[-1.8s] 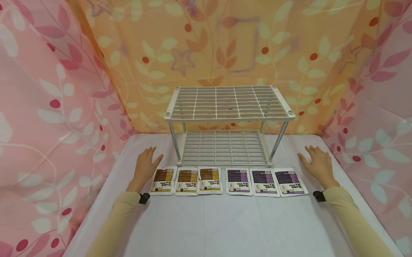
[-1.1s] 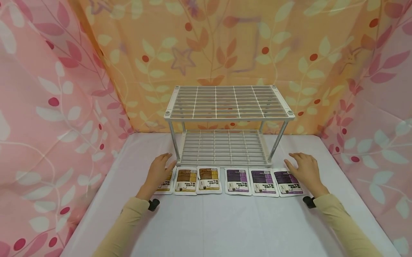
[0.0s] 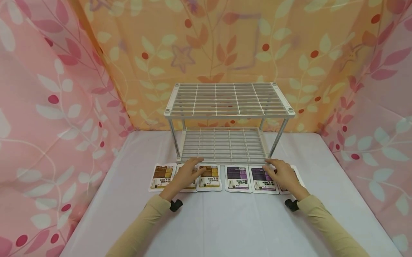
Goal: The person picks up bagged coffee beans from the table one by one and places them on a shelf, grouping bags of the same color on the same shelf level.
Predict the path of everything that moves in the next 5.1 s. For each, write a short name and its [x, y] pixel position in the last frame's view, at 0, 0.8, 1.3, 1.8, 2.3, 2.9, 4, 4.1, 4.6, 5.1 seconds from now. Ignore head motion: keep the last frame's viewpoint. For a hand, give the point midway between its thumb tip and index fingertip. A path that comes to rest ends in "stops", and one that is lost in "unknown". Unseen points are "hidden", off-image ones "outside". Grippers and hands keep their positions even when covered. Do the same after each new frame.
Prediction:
purple and white coffee bag: [238, 178] [238, 178] [238, 178] [238, 178] [238, 178] [239, 177] [237, 172] [237, 171] [235, 167] [230, 164]
left hand: [204, 165] [221, 173] [227, 176] [228, 179] [231, 178] [232, 179] [230, 177] [230, 177] [226, 176] [221, 173]
right hand: [264, 164] [252, 170] [248, 172] [246, 176] [245, 177] [245, 177] [245, 175] [245, 175] [242, 171] [238, 170]

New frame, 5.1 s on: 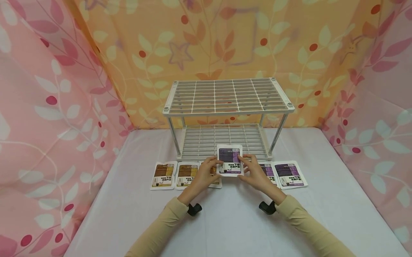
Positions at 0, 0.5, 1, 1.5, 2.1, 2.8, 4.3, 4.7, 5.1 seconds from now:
purple and white coffee bag: [230, 161] [225, 157] [221, 153] [216, 150] [210, 146] [201, 137] [189, 117] [188, 112] [187, 109]
left hand: [222, 170] [216, 165] [213, 162] [208, 159] [200, 155] [192, 148] [179, 134] [177, 128] [174, 121]
right hand: [238, 166] [233, 164] [230, 161] [225, 158] [219, 154] [212, 146] [199, 133] [197, 127] [194, 122]

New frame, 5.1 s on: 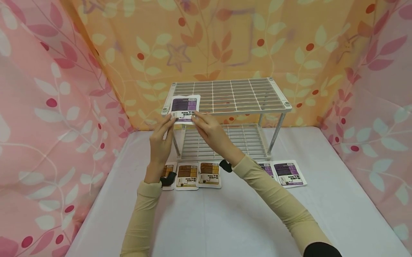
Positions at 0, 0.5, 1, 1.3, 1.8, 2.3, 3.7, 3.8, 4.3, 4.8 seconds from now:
left hand: [172, 122] [172, 117] [172, 114] [171, 113] [172, 112] [174, 116] [196, 133] [199, 135] [207, 140] [218, 147]
right hand: [192, 122] [192, 117] [192, 113] [192, 113] [191, 112] [195, 116] [217, 131] [219, 132] [229, 137] [236, 142]

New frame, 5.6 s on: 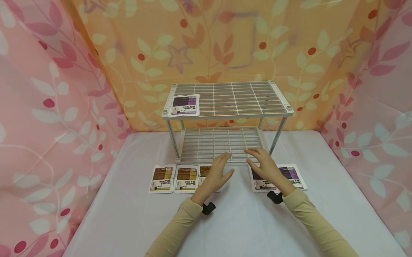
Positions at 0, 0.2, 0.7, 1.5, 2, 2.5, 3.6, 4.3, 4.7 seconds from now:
purple and white coffee bag: [262, 178] [262, 178] [262, 178] [262, 178] [264, 177] [262, 177] [252, 168] [246, 163] [241, 160]
left hand: [232, 162] [236, 166] [245, 173] [253, 177] [256, 178] [256, 177] [245, 175] [238, 171] [233, 168]
right hand: [245, 156] [248, 158] [257, 163] [271, 172] [270, 175] [269, 175] [261, 171] [254, 168] [249, 166]

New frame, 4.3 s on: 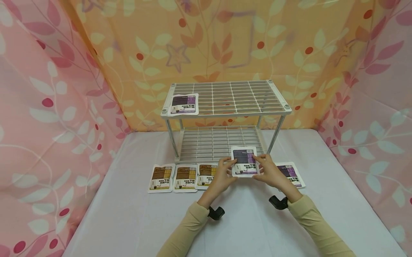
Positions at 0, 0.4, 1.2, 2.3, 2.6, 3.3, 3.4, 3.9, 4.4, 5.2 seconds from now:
purple and white coffee bag: [245, 161] [240, 158] [232, 152] [224, 141] [224, 139] [225, 128] [226, 126] [227, 117] [226, 111] [226, 106]
left hand: [237, 169] [232, 166] [224, 161] [217, 152] [216, 149] [215, 139] [216, 138] [217, 133] [216, 124] [217, 116]
right hand: [253, 167] [248, 164] [239, 159] [232, 151] [233, 149] [234, 141] [235, 140] [234, 132] [233, 124] [234, 115]

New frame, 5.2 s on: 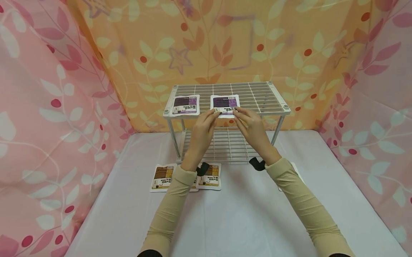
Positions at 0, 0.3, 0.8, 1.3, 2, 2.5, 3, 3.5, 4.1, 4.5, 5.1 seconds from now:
left hand: [217, 116] [216, 116] [216, 114] [217, 113] [218, 115] [217, 117] [219, 123] [224, 130] [232, 140] [238, 147] [244, 156]
right hand: [234, 115] [233, 113] [232, 111] [232, 110] [235, 112] [243, 116] [251, 121] [258, 126] [264, 135] [267, 142] [273, 150]

